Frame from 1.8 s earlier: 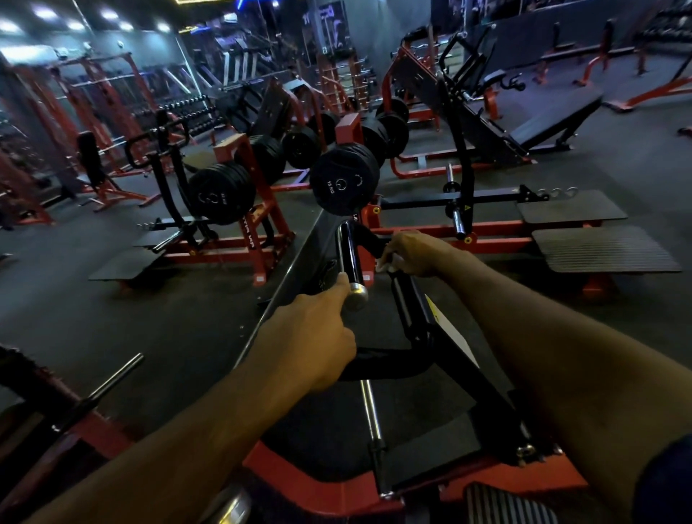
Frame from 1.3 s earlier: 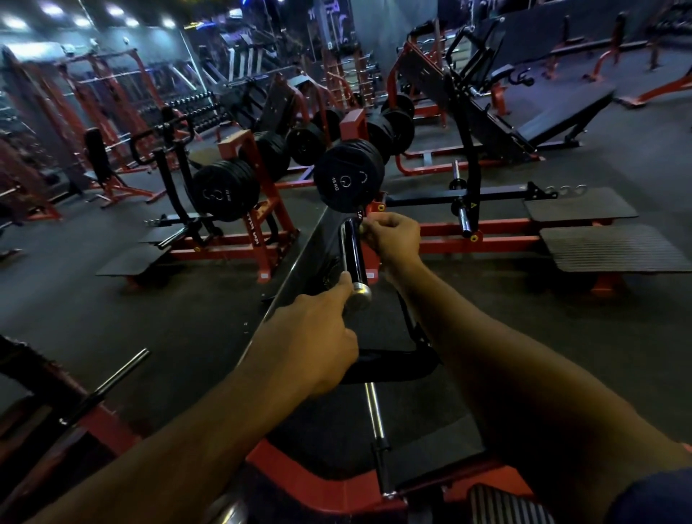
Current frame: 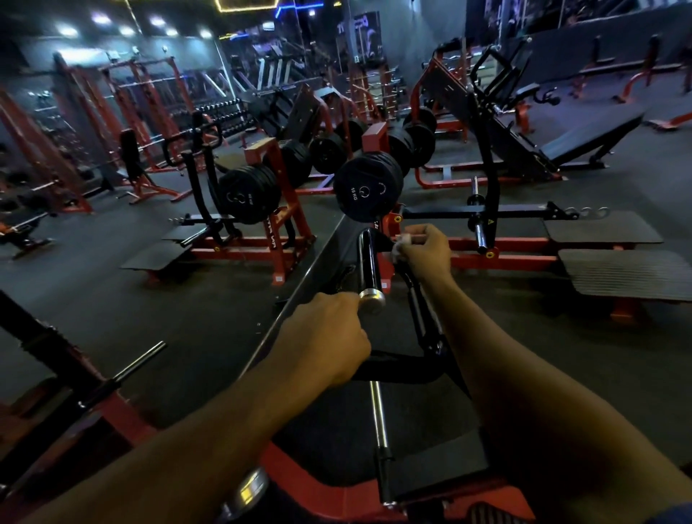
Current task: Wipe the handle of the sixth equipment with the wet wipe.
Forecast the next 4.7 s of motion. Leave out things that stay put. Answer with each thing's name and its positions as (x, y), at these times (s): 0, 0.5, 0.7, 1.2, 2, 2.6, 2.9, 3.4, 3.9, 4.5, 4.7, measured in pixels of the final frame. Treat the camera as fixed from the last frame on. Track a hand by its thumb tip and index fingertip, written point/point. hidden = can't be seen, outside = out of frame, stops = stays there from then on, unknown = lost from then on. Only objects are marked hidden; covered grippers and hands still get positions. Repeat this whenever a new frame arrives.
small white wet wipe: (402, 245) (386, 255) (406, 252) (435, 248) (383, 288) (376, 235) (373, 212) (362, 244) (351, 276) (389, 282) (403, 285)
left hand: (356, 324)/(361, 302) (355, 326)/(354, 324) (363, 323)/(356, 328) (359, 327)/(342, 322) (336, 317)/(336, 331) (339, 321)/(337, 322) (341, 322)/(339, 329) (341, 322)/(341, 327) (341, 321)/(345, 327) (341, 315)/(346, 321) (346, 321)/(347, 300)
right hand: (401, 243)/(406, 233) (380, 244)/(376, 243) (409, 254)/(402, 241) (452, 242)/(441, 237) (358, 285)/(353, 284) (364, 255)/(347, 262) (379, 208)/(371, 212) (377, 245)/(373, 245) (367, 279)/(348, 277) (380, 299)/(360, 296) (410, 269)/(399, 258)

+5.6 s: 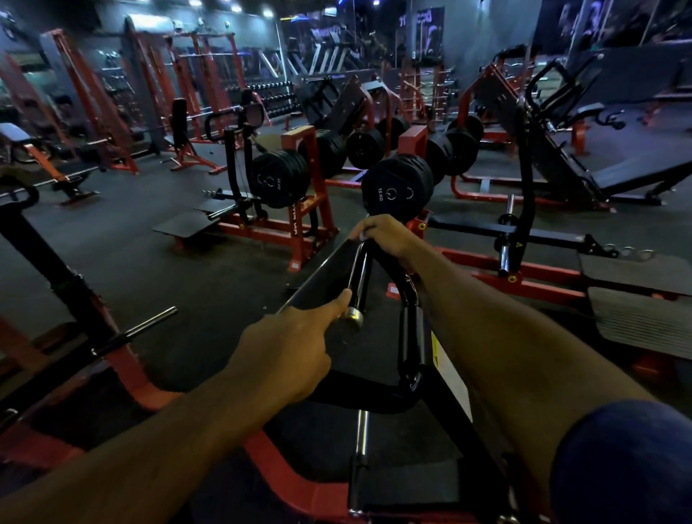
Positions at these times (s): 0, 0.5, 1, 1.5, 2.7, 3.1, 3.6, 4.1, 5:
left hand: (316, 333)/(349, 273) (310, 324)/(346, 268) (312, 324)/(345, 268) (316, 332)/(344, 275) (319, 328)/(322, 324) (323, 326)/(318, 319) outside outside outside
right hand: (367, 240)/(354, 243) (357, 229)/(360, 247) (393, 262)/(395, 287) (414, 271)/(401, 295) (362, 258)/(358, 258) (388, 339)/(386, 339) unknown

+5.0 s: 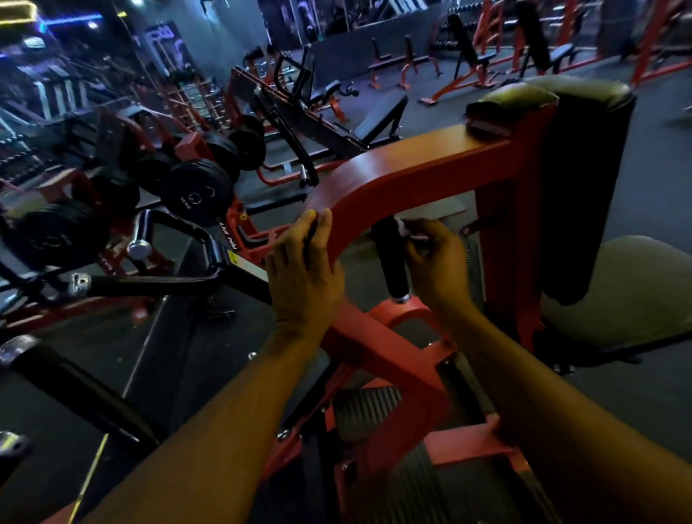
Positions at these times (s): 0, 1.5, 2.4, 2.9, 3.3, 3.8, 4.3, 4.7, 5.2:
small white wet wipe: (403, 228) (404, 212) hidden hidden (408, 265) (403, 264) (411, 281) (415, 291) (405, 247)
left hand: (329, 256)/(321, 210) (331, 254)/(296, 224) (332, 254)/(295, 224) (332, 254)/(294, 225) stops
right hand: (407, 238)/(402, 224) (399, 215)/(388, 209) (387, 216)/(374, 218) (395, 210)/(369, 228) (412, 267)/(398, 259) (402, 274)/(403, 265) (390, 234)/(392, 222) (396, 292)/(391, 277) (383, 232)/(384, 224)

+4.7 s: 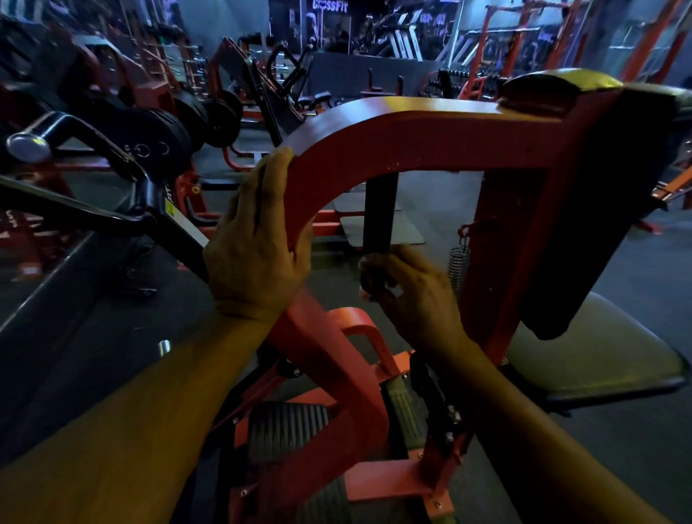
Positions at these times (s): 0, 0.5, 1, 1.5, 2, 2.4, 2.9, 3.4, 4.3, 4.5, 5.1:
small white wet wipe: (394, 288) (402, 225) hidden hidden hidden hidden hidden hidden hidden hidden (389, 280)
right hand: (370, 285)/(369, 265) (381, 198)/(383, 191) (384, 312)/(370, 288) (370, 242)/(346, 223) (379, 276)/(347, 249) (376, 281)/(361, 273) (375, 206)/(367, 190) (395, 201)/(365, 188) (392, 179)/(367, 176) (379, 196)/(359, 198) (382, 286)/(367, 281)

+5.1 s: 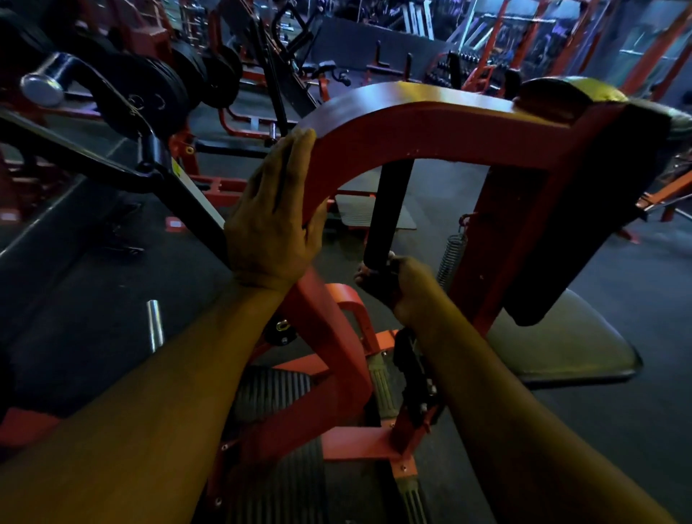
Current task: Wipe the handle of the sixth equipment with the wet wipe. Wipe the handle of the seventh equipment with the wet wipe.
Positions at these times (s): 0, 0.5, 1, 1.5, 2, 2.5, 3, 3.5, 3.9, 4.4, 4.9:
small white wet wipe: (389, 259) (400, 264) (366, 277) (395, 262) (509, 435) outside hidden hidden outside outside outside
left hand: (321, 192)/(293, 136) (324, 196)/(300, 138) (321, 201)/(300, 142) (321, 197)/(303, 143) (321, 224)/(294, 156) outside outside outside outside outside outside
right hand: (382, 265)/(369, 258) (399, 270)/(391, 266) (368, 280)/(362, 277) (391, 276)/(382, 268) (519, 436)/(511, 443) outside unknown

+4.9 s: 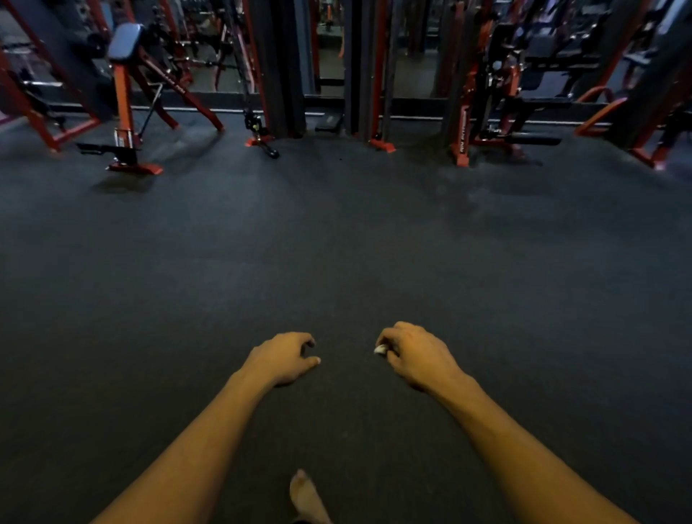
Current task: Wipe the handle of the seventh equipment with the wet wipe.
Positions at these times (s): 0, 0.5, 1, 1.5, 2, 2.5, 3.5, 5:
small white wet wipe: (382, 349) (357, 211) (375, 158) (368, 105) (381, 57) (387, 33) (359, 9) (336, 12)
left hand: (319, 353)/(313, 338) (310, 227)/(308, 221) (339, 166)/(337, 164) (344, 118)/(340, 117) (346, 69)/(344, 68) (358, 40)/(357, 39) (336, 19)/(337, 17) (326, 10)/(327, 9)
right hand: (384, 342)/(378, 342) (361, 210)/(356, 212) (377, 157)/(374, 157) (372, 105)/(369, 105) (381, 59)/(380, 56) (387, 36)/(386, 34) (361, 9)/(357, 10) (337, 10)/(335, 11)

